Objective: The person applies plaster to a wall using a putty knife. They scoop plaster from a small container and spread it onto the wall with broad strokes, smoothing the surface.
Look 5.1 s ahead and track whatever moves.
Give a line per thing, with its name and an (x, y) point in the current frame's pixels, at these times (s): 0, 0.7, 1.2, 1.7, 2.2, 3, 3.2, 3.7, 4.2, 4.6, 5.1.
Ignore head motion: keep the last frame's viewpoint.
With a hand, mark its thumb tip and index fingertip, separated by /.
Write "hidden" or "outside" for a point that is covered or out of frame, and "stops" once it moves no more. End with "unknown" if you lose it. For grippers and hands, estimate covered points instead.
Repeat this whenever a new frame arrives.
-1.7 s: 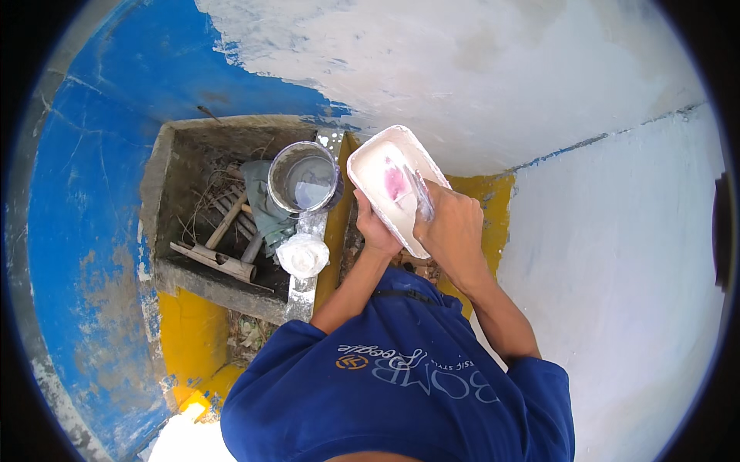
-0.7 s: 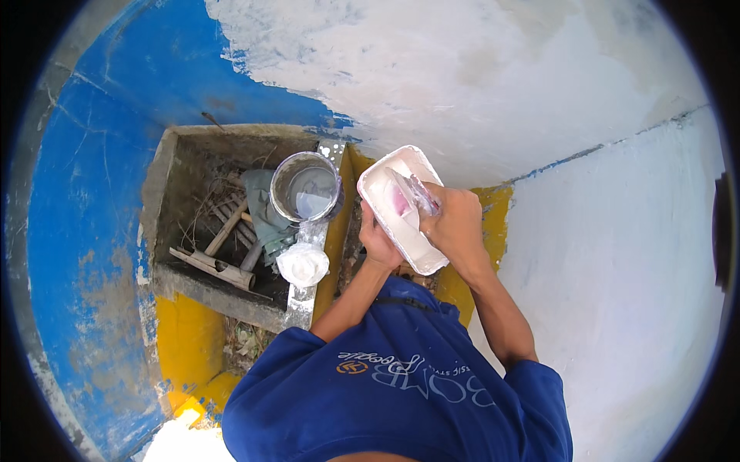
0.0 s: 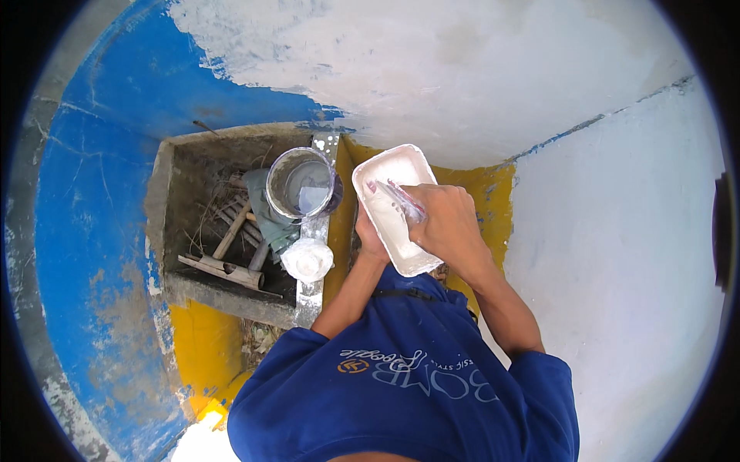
plaster-coated rectangular plastic tray: (400, 209) (397, 202) (398, 206) (397, 198) (389, 189) (386, 194) (393, 188) (390, 189) (390, 190) (392, 194) (387, 195)
plaster-smeared putty knife: (400, 200) (409, 187) (400, 186) (395, 192) (383, 188) (390, 169) (391, 178) (388, 188) stops
left hand: (357, 196)/(389, 178) (363, 195)/(388, 175) (369, 205)/(392, 185) (361, 197)/(386, 172) (357, 193)/(379, 168) (354, 195)/(373, 167) (347, 191)/(378, 162) (352, 192)/(381, 164) (352, 191)/(379, 166) stops
right hand: (416, 220)/(398, 191) (416, 212)/(411, 183) (411, 207)/(409, 178) (404, 212)/(406, 190) (396, 205)/(394, 177) (398, 189)/(396, 164) (406, 195)/(399, 169) (405, 197)/(402, 177) (402, 208)/(396, 184) (403, 207)/(401, 183) (396, 205)/(395, 181)

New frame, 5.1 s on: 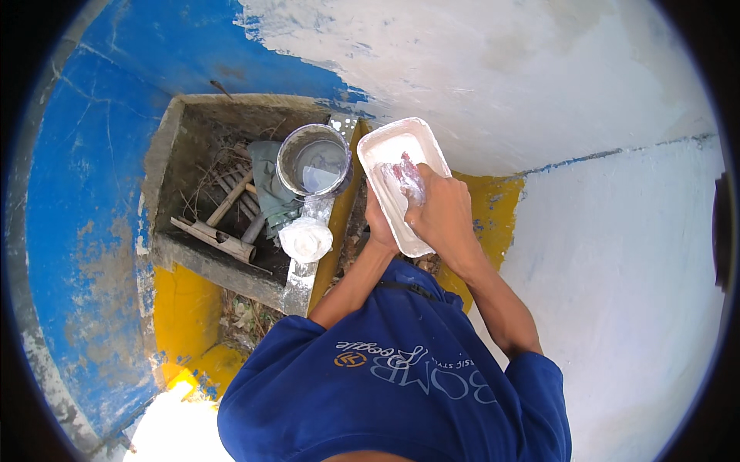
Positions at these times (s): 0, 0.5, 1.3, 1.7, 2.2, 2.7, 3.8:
plaster-coated rectangular plastic tray: (406, 185) (403, 185) (395, 181) (394, 180) (397, 183) (391, 181) (390, 180)
plaster-smeared putty knife: (406, 179) (412, 160) (392, 183) (398, 170) (398, 168) (394, 171) (408, 151)
left hand: (368, 178)/(399, 157) (361, 177)/(395, 154) (354, 176)/(389, 154) (355, 173)/(388, 151) (355, 175)/(389, 153) (355, 177)/(384, 154) (351, 176)/(382, 151)
right hand: (417, 196)/(419, 173) (420, 181)/(422, 152) (408, 201)/(404, 172) (408, 194)/(408, 166) (407, 189)/(408, 165) (402, 191)/(405, 173) (417, 173)/(415, 145)

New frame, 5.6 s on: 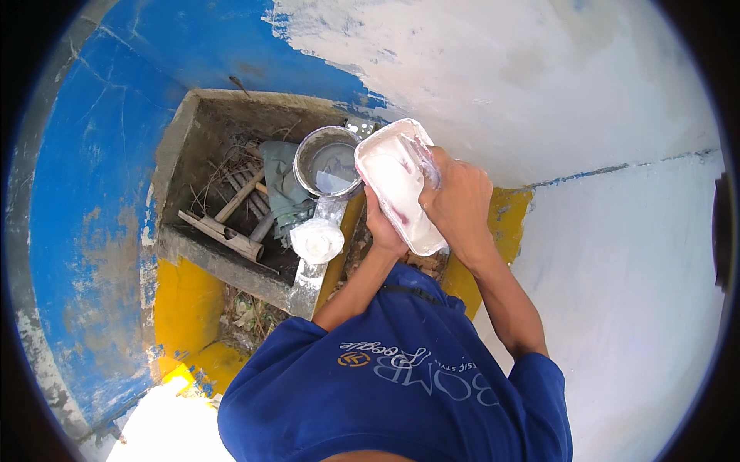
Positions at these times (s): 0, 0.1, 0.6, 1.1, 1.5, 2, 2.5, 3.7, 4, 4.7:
plaster-smeared putty knife: (421, 161) (411, 168) (401, 177) (398, 183) (402, 177) (418, 175) (405, 187) (412, 177) (398, 195) (390, 187)
right hand: (430, 177)/(426, 154) (425, 184)/(420, 161) (413, 200)/(411, 181) (410, 204)/(410, 177) (412, 197)/(412, 176) (427, 193)/(421, 165) (416, 207)/(415, 184) (423, 194)/(421, 170) (413, 209)/(411, 189) (403, 202)/(403, 182)

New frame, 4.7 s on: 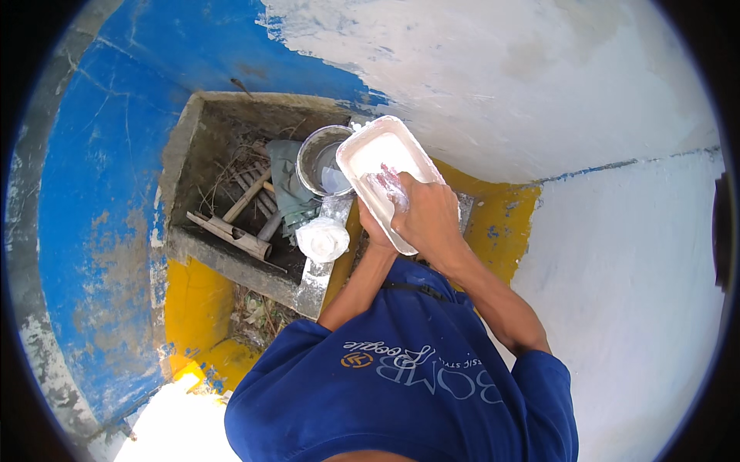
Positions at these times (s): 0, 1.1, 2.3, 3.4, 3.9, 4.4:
plaster-coated rectangular plastic tray: (392, 181) (398, 181) (413, 205) (409, 183) (407, 186) (402, 184)
plaster-smeared putty knife: (390, 188) (384, 193) (407, 185) (400, 208) (406, 191) (407, 186)
left hand: (361, 190)/(383, 164) (358, 191)/(390, 166) (382, 195)/(401, 174) (368, 186)/(397, 162) stops
right hand: (403, 203)/(403, 182) (398, 203)/(385, 180) (417, 202)/(402, 172) (418, 217)/(406, 188) (420, 206)/(422, 190) (416, 203)/(419, 189)

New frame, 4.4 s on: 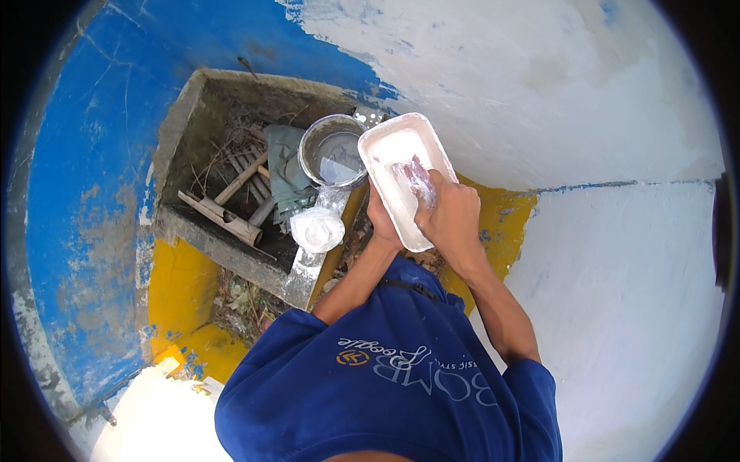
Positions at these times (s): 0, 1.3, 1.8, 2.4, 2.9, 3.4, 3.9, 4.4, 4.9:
plaster-coated rectangular plastic tray: (408, 180) (410, 178) (405, 182) (404, 183) (403, 180) (395, 182) (391, 182) (390, 184) (397, 182)
plaster-smeared putty knife: (415, 182) (403, 199) (403, 186) (400, 187) (408, 198) (396, 189) (388, 188) (409, 169) (395, 191)
left hand: (374, 179)/(400, 153) (366, 180)/(400, 158) (366, 180)/(396, 158) (362, 180)/(393, 159) (357, 182)/(392, 161) (355, 181)/(385, 157) (354, 183)/(381, 161) (350, 181)/(378, 156) (357, 184)/(390, 163)
right hand: (422, 200)/(427, 187) (414, 214)/(409, 187) (416, 204)/(418, 181) (408, 203)/(410, 185) (416, 210)/(410, 184) (407, 206)/(408, 187) (397, 205)/(400, 182) (416, 191)/(417, 168) (406, 209)/(405, 188)

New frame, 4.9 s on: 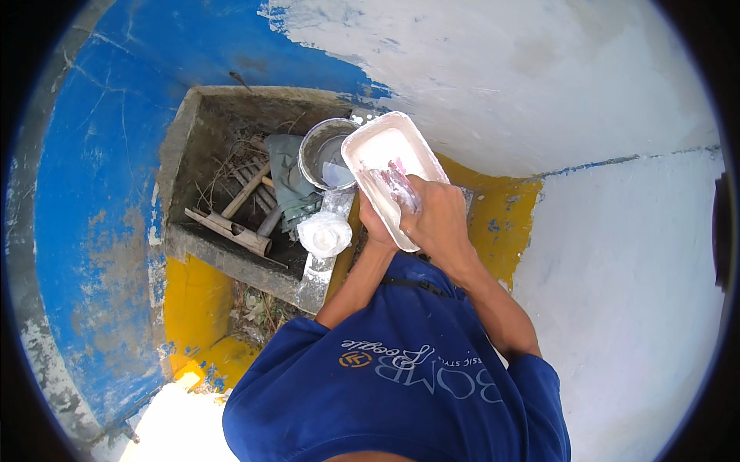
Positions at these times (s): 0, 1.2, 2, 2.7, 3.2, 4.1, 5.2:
plaster-smeared putty knife: (394, 188) (413, 162) (396, 180) (402, 168) (408, 175) (389, 183) (410, 173)
right hand: (407, 206)/(405, 185) (419, 182)/(417, 158) (409, 200)/(409, 182) (408, 185)/(411, 169) (417, 188)/(409, 163) (403, 200)/(405, 181) (416, 195)/(415, 178)

